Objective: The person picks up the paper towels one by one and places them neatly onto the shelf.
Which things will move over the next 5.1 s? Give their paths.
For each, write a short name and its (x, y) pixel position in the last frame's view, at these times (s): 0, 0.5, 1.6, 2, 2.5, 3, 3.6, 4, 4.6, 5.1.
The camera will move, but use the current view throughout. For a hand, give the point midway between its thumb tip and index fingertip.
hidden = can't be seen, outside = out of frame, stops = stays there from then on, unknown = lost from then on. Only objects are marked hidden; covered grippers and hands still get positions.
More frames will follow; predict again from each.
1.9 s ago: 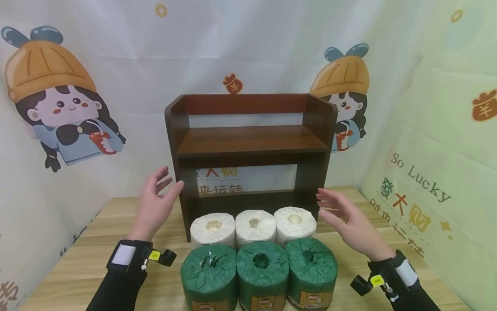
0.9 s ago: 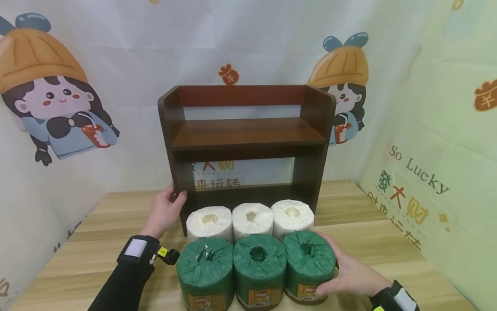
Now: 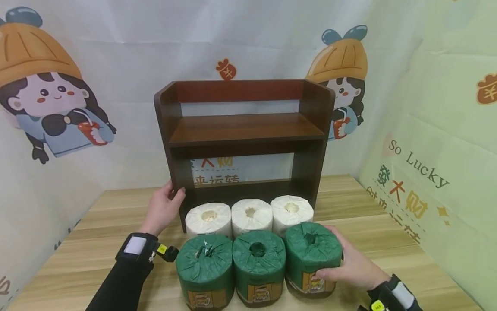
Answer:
green wrapped paper roll: (313, 258) (318, 250) (307, 145) (301, 121) (296, 114) (295, 110) (295, 104) stops
right hand: (304, 242) (312, 235) (302, 137) (296, 114) (295, 105) (295, 107) (294, 113) (294, 113) (294, 119) (297, 124)

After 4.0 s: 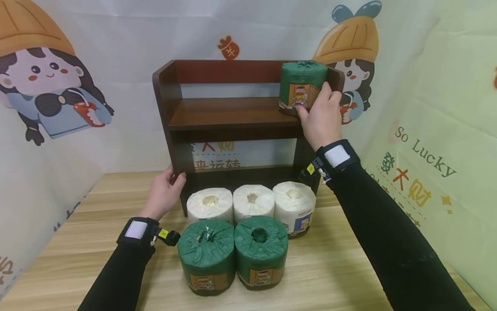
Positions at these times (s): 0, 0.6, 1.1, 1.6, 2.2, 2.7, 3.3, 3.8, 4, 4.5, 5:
right hand: (300, 98) (300, 104) (303, 110) (298, 135) (283, 193) (267, 224) (261, 237) (258, 240) (258, 241) (260, 242) (262, 235)

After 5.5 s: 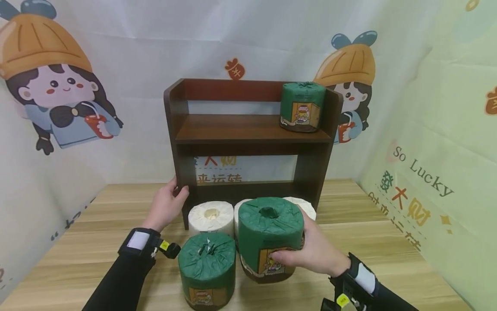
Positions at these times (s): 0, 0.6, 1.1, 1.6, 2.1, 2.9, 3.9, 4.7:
green wrapped paper roll: (269, 239) (268, 186) (271, 144) (270, 125) (270, 117) (266, 113) (263, 109) (263, 108)
right hand: (265, 223) (263, 175) (267, 138) (266, 119) (269, 111) (268, 121) (266, 122) (259, 152)

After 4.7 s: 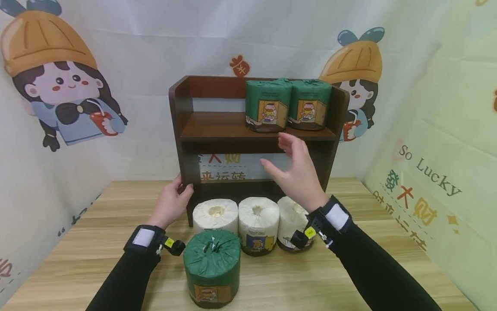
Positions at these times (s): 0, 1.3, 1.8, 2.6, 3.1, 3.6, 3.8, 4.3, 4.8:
green wrapped paper roll: (212, 267) (212, 267) (212, 267) (214, 270) (213, 272) (214, 270) (213, 269) (217, 251) (217, 206)
right hand: (264, 150) (222, 252) (217, 257) (219, 260) (219, 262) (220, 258) (220, 257) (223, 240) (223, 196)

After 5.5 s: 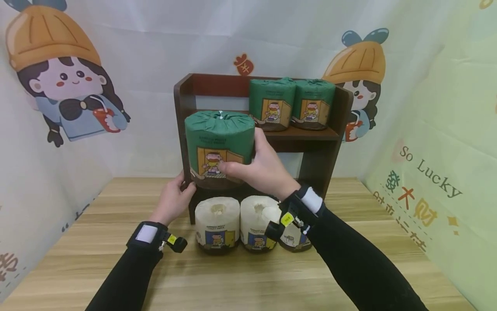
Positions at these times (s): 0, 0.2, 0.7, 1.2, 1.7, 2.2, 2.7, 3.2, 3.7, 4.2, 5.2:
green wrapped paper roll: (220, 149) (222, 137) (224, 118) (223, 112) (224, 106) (222, 102) stops
left hand: (194, 172) (192, 173) (193, 172) (193, 173) (193, 173) (193, 173) (193, 173) (193, 173) (184, 170) (211, 195) (210, 214)
right hand: (226, 146) (227, 135) (230, 119) (234, 116) (230, 123) (229, 126) (229, 128) (236, 130) (264, 147) (318, 157) (313, 173)

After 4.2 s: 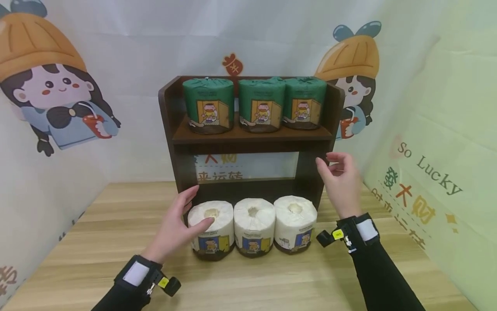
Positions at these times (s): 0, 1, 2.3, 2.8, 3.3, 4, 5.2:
white wrapped paper roll: (211, 230) (211, 229) (211, 229) (211, 228) (211, 213) (216, 211) (213, 196)
left hand: (203, 200) (204, 218) (204, 222) (203, 221) (204, 207) (208, 206) (215, 209)
right hand: (311, 157) (308, 173) stops

